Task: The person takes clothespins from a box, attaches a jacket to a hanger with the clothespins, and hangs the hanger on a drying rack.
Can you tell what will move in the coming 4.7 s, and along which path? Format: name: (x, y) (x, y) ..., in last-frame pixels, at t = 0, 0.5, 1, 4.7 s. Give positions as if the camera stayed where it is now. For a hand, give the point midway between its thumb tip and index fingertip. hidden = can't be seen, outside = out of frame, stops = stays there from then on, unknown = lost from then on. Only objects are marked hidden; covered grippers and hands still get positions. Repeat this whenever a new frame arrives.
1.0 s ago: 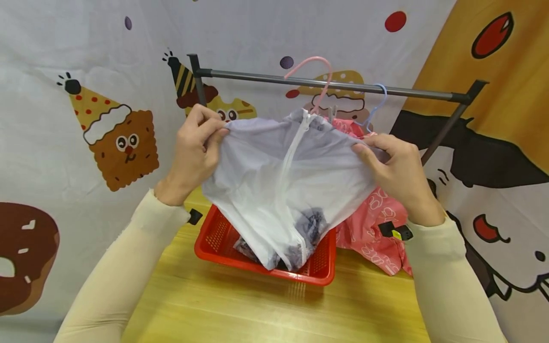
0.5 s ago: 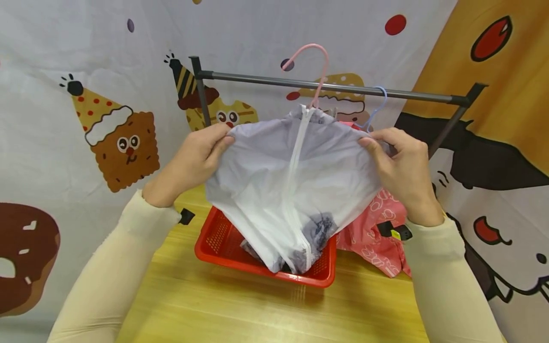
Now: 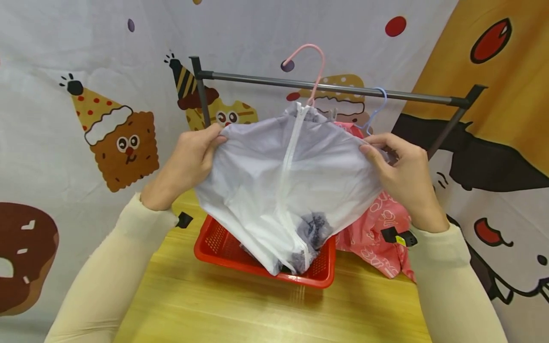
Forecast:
lavender and white zip jacket: (285, 183) (283, 185) (280, 185) (272, 198)
pink plastic hanger: (316, 87) (312, 88) (304, 90) (287, 112)
left hand: (224, 141) (219, 143) (215, 145) (200, 165)
right hand: (365, 146) (375, 158) (404, 158) (443, 243)

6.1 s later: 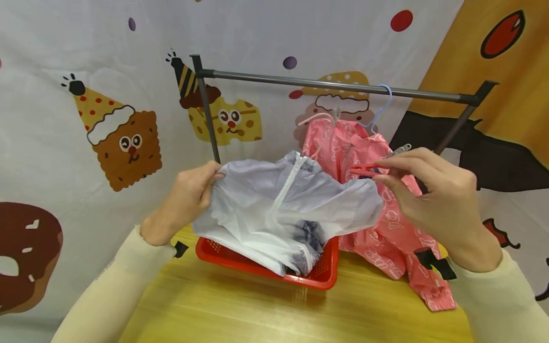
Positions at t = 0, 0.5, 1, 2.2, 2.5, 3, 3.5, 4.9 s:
pink plastic hanger: (326, 135) (330, 122) (336, 124) (334, 122) (333, 118) (334, 122) (339, 121) (300, 112)
red clothespin: (367, 171) (308, 159) (278, 167) (265, 165) (261, 162) (263, 162) (266, 160) (240, 155)
right hand: (380, 171) (319, 157) (285, 161) (269, 157) (277, 152) (271, 159) (270, 160) (335, 159)

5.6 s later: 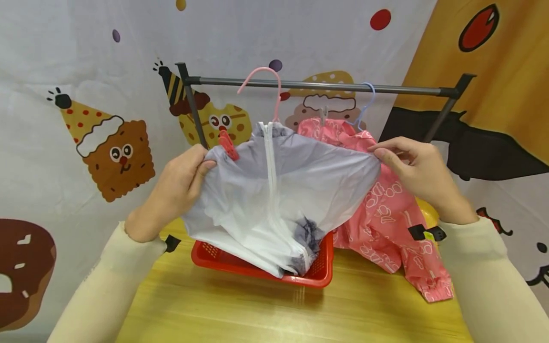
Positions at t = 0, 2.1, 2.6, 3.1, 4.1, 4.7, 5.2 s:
pink plastic hanger: (278, 102) (277, 112) (277, 113) (275, 114) (282, 121) (289, 121) (291, 122)
red clothespin: (228, 146) (231, 155) (231, 157) (230, 157) (236, 160) (241, 159) (243, 160)
light blue clothespin: hidden hidden hidden hidden (439, 171) (385, 159) (341, 156)
left hand: (211, 167) (210, 177) (211, 179) (210, 180) (218, 178) (221, 176) (222, 177)

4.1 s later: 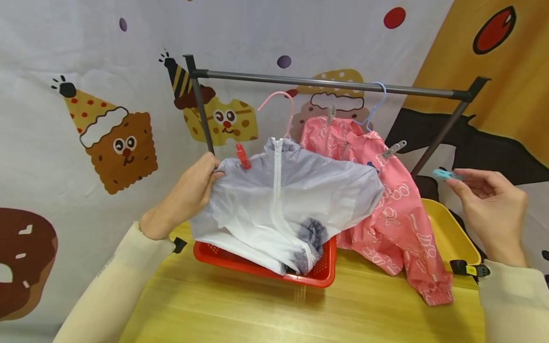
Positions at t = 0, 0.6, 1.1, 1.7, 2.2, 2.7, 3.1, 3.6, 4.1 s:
pink plastic hanger: (291, 118) (298, 119) (300, 120) (305, 122) (305, 122) (304, 122) (301, 123) (300, 123) (297, 121)
light blue clothespin: (447, 175) (395, 161) (350, 156) (332, 164) (330, 163) (334, 161) stops
right hand: (459, 176) (408, 158) (361, 150) (340, 157) (337, 160) (337, 155) (346, 165) (352, 177) (354, 183)

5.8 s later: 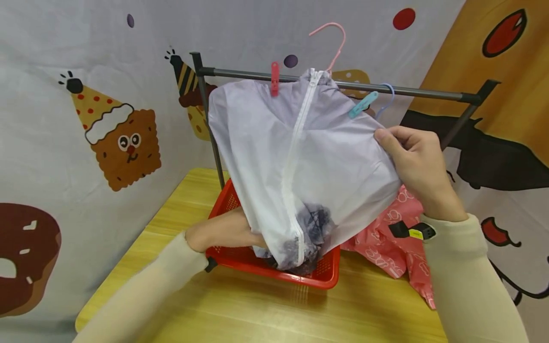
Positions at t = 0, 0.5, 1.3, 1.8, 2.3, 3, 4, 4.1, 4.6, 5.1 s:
lavender and white zip jacket: (300, 164) (303, 162) (309, 164) (311, 164) (314, 161) (314, 161) (305, 158) (305, 158) (310, 158) (314, 159)
pink plastic hanger: (336, 56) (346, 49) (365, 48) (370, 48) (379, 44) (388, 45) (384, 39) (383, 40) (376, 42) (366, 46)
red clothespin: (274, 79) (280, 73) (299, 69) (303, 69) (311, 63) (319, 65) (312, 60) (312, 59) (306, 61) (298, 67)
light blue clothespin: (363, 105) (369, 102) (385, 100) (389, 100) (398, 97) (405, 98) (401, 97) (400, 97) (394, 98) (385, 100)
red plastic basket: (269, 239) (269, 239) (266, 238) (251, 236) (238, 234) (223, 231) (207, 227) stops
left hand: (282, 234) (268, 233) (215, 215) (196, 216) (184, 215) (171, 212) (162, 200) (175, 192) (256, 203) (282, 228)
right hand: (377, 136) (382, 135) (398, 132) (401, 132) (410, 126) (416, 127) (408, 128) (409, 128) (402, 130) (394, 133)

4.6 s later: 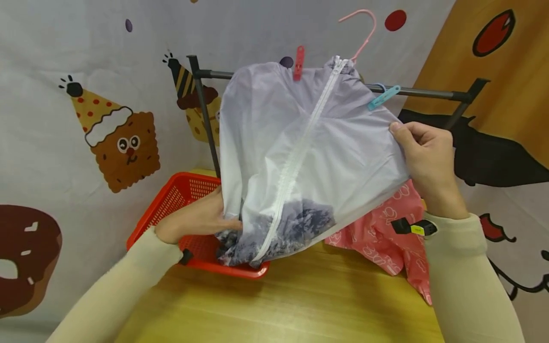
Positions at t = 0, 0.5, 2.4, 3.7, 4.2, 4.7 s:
pink plastic hanger: (365, 43) (356, 47) (352, 55) (364, 51) (365, 52) (366, 55)
red clothespin: (298, 63) (291, 68) (288, 76) (298, 68) stops
light blue clothespin: (384, 97) (376, 99) (371, 108) (377, 106) (377, 108) (376, 111)
left hand: (252, 201) (278, 226) unknown
right hand: (393, 128) (385, 131) (380, 138) (385, 137) (385, 140) (384, 141)

